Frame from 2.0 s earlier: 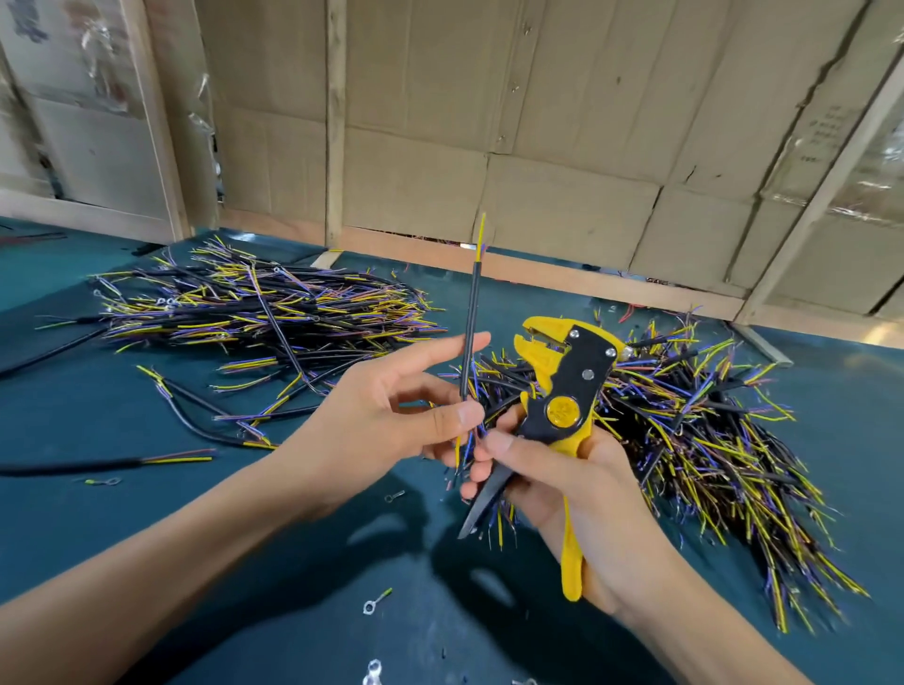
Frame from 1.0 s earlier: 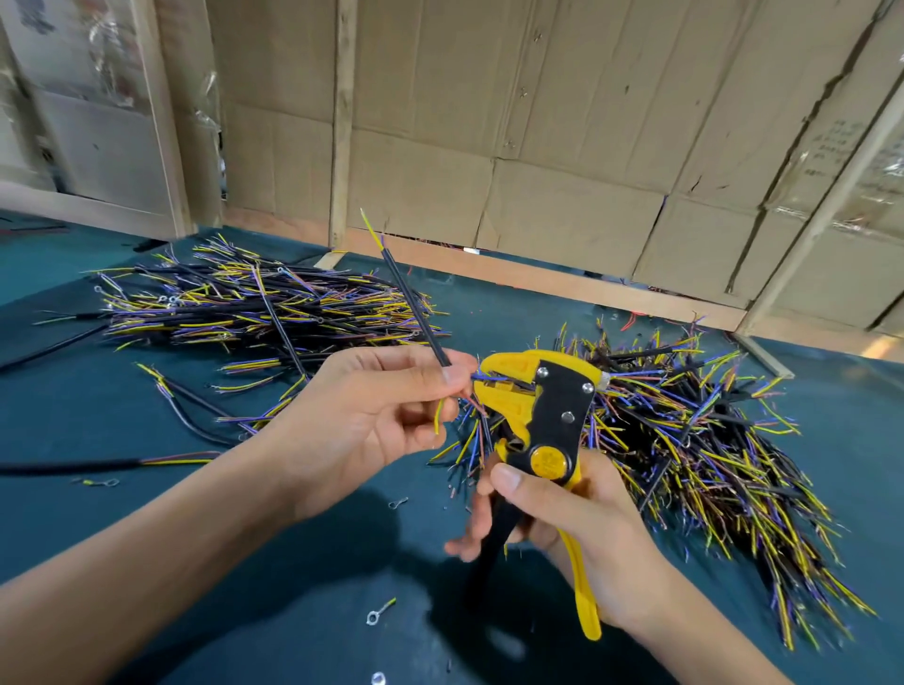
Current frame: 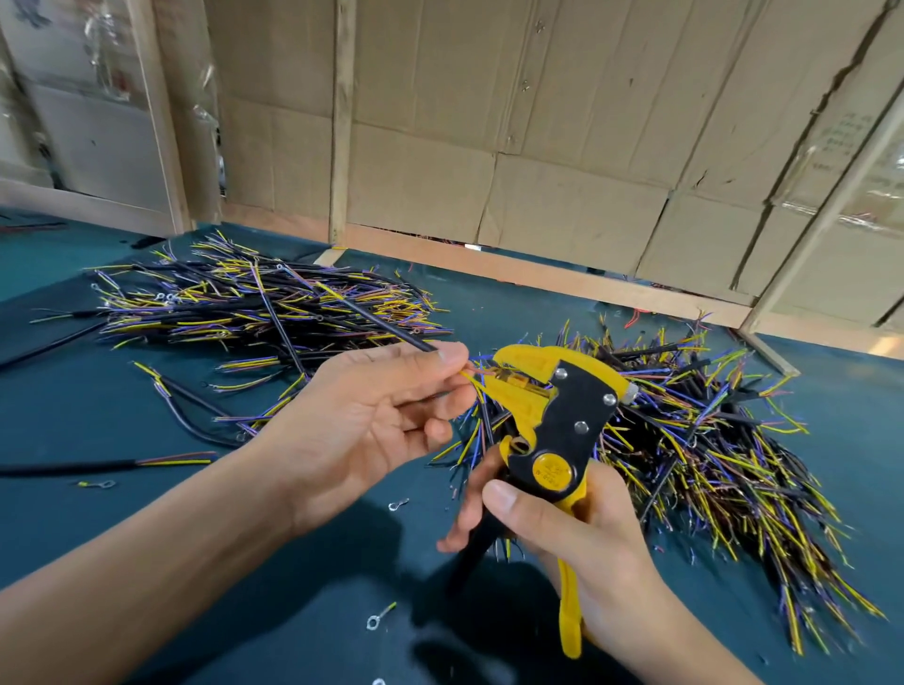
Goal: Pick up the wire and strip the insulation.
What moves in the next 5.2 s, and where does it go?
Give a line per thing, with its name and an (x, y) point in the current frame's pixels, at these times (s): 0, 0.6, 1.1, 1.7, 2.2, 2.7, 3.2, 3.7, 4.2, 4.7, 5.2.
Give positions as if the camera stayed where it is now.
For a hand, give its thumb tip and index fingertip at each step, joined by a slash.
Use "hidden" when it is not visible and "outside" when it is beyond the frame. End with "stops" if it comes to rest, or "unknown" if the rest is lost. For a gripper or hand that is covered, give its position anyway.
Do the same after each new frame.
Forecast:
yellow and black wire stripper: (552, 459) (562, 463) (695, 426) (750, 389) (708, 388) (622, 408) (490, 484) (510, 454) (528, 436) (527, 460) (542, 450)
short black cable with colored cores: (395, 332) (387, 321) (444, 308) (542, 511) (542, 511) (542, 511) hidden hidden hidden hidden hidden
bunch of black cables: (258, 322) (258, 322) (258, 322) (258, 322) (251, 376) (233, 423) (228, 414) (179, 422) (190, 423) (207, 431) (198, 425)
left hand: (460, 360)/(466, 364) (465, 363)/(471, 370) (468, 323)/(451, 349) (310, 367)/(284, 262) (346, 395)/(337, 338) (377, 428)/(342, 370) (393, 446)/(388, 345) (362, 398)/(323, 366) (368, 383)/(326, 371) (359, 403)/(318, 369) (345, 378)/(323, 371)
right hand: (488, 472)/(475, 476) (497, 479)/(509, 530) (612, 429)/(614, 424) (665, 382)/(670, 382) (630, 392)/(646, 397) (550, 409)/(565, 426) (511, 505)/(502, 465) (533, 481)/(537, 452) (548, 464)/(562, 437) (547, 481)/(550, 447) (541, 477)/(529, 419)

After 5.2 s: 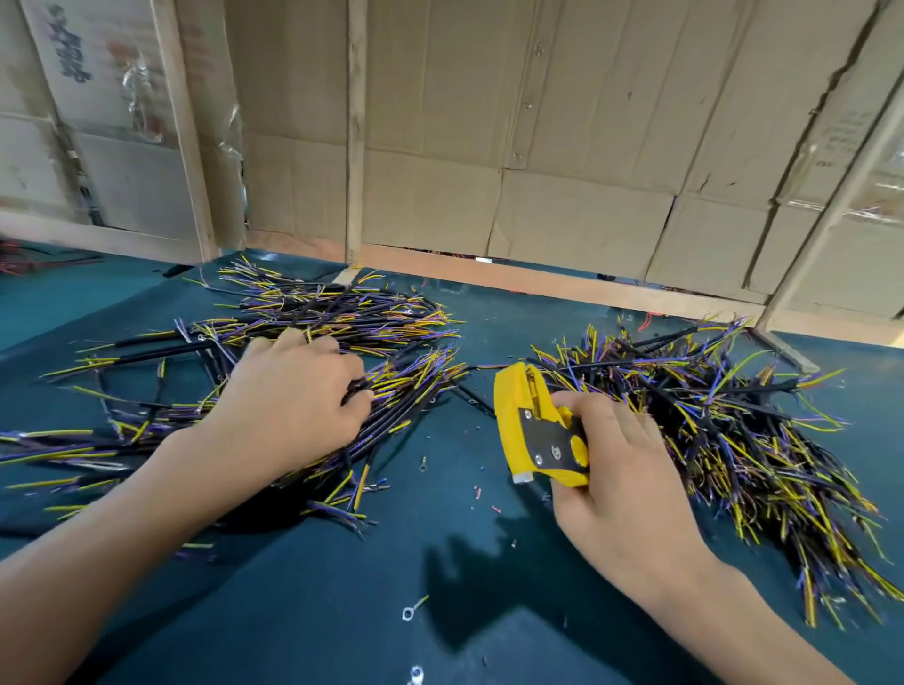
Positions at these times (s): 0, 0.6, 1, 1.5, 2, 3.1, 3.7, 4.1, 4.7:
yellow and black wire stripper: (562, 446) (615, 425) (582, 440) (617, 416) (607, 439) (590, 434) (618, 418) (696, 398) (668, 394)
short black cable with colored cores: hidden (418, 359) (462, 432) (409, 383) (394, 364) (456, 374) hidden hidden hidden
short black cable with colored cores: hidden hidden hidden hidden hidden hidden (473, 461) (481, 424) (466, 401)
left hand: (371, 385)/(349, 381) (439, 362)/(435, 352) (483, 440)/(497, 401) (434, 403)/(445, 345) (432, 349)/(453, 321) (476, 396)/(469, 308) (434, 421)/(446, 370) (459, 421)/(463, 417) (450, 404)/(453, 393)
right hand: (562, 473)/(548, 418) (557, 418)/(551, 417) (514, 439)/(510, 448) (543, 426)/(543, 435) (549, 443)/(550, 443) (487, 491)/(508, 436) (541, 432)/(540, 410) (619, 384)/(624, 383) (577, 402)/(589, 387)

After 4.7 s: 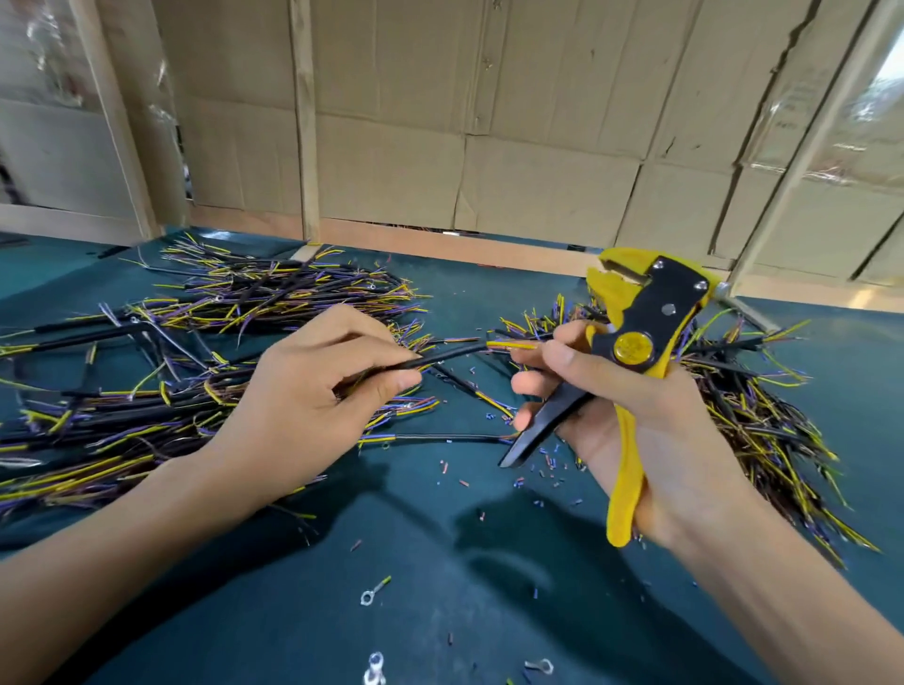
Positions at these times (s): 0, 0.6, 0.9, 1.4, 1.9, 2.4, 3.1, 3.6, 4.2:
yellow and black wire stripper: (634, 346) (648, 350) (697, 351) (633, 360) (661, 375) (646, 378) (605, 363) (622, 365) (634, 355)
short black cable with colored cores: (417, 363) (460, 365) (504, 341) (473, 362) (505, 377) (520, 368) hidden hidden hidden
short black cable with colored cores: (438, 439) (438, 439) (438, 439) (438, 439) (438, 439) (448, 375) (425, 404) (441, 423) (379, 319)
left hand: (407, 374)/(411, 362) (420, 390)/(431, 336) (383, 356)/(395, 340) (359, 337)/(358, 303) (453, 450)/(438, 420) (427, 384)/(439, 376) (441, 356)/(456, 337) (490, 422)/(511, 424) (378, 319)/(387, 298)
right hand: (540, 361)/(552, 345) (561, 353)/(579, 341) (612, 342)/(636, 338) (556, 364)/(564, 352) (581, 362)/(596, 356) (573, 370)/(577, 367) (506, 390)/(514, 352) (525, 390)/(531, 356) (550, 359)/(566, 343)

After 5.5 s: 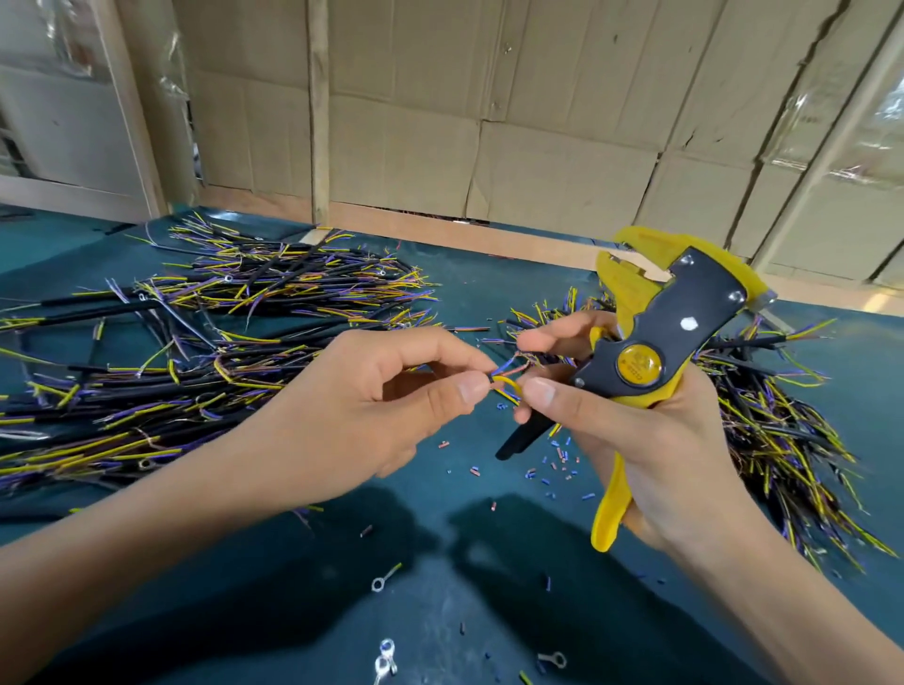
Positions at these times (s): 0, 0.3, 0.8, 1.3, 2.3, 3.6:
yellow and black wire stripper: (641, 360) (632, 366) (626, 369) (619, 379) (542, 414) hidden
short black cable with colored cores: (438, 374) (439, 364) (443, 392) (418, 385) (355, 320) hidden
left hand: (485, 379)/(498, 381) (484, 369)/(499, 369) (470, 390)/(510, 390) (488, 403)/(466, 371) (415, 316)/(397, 312) unknown
right hand: (533, 390)/(547, 343) (527, 388)/(543, 343) (516, 386)/(534, 348) (512, 389)/(522, 351) (468, 428)/(441, 382) unknown

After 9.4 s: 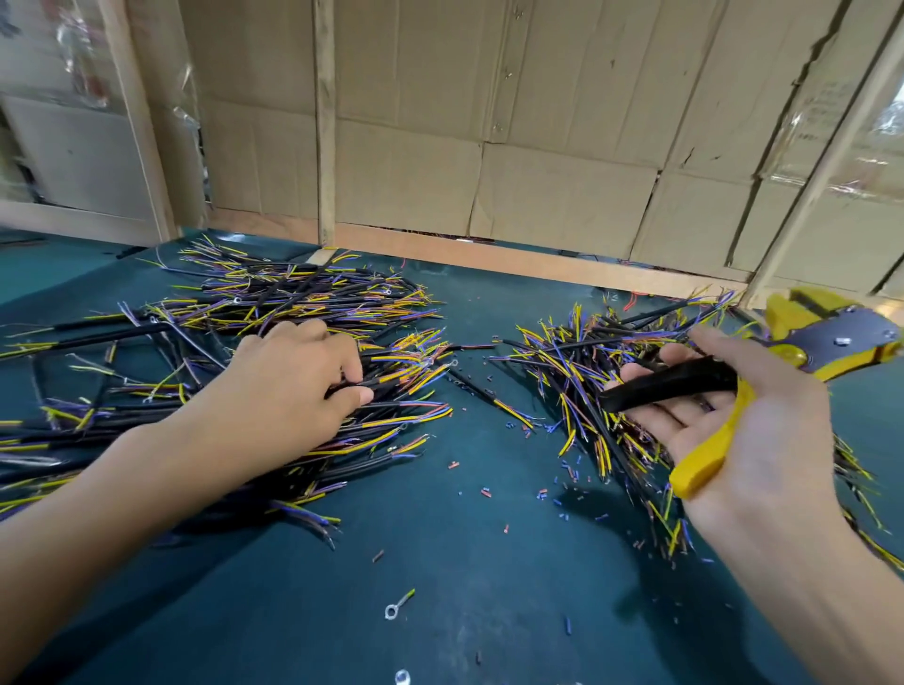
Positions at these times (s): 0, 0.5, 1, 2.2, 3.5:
yellow and black wire stripper: (777, 360) (685, 361) (623, 383) (593, 402) (556, 461)
short black cable with colored cores: (350, 386) (394, 362) (433, 369) (444, 339) (383, 275)
left hand: (376, 385)/(362, 375) (405, 371)/(398, 363) (440, 363)/(464, 335) (472, 384)/(464, 332) (431, 303)/(410, 269)
right hand: (693, 329)/(687, 338) (586, 368)/(600, 377) (528, 407)/(538, 399) (495, 450)/(504, 421) (484, 482)/(465, 491)

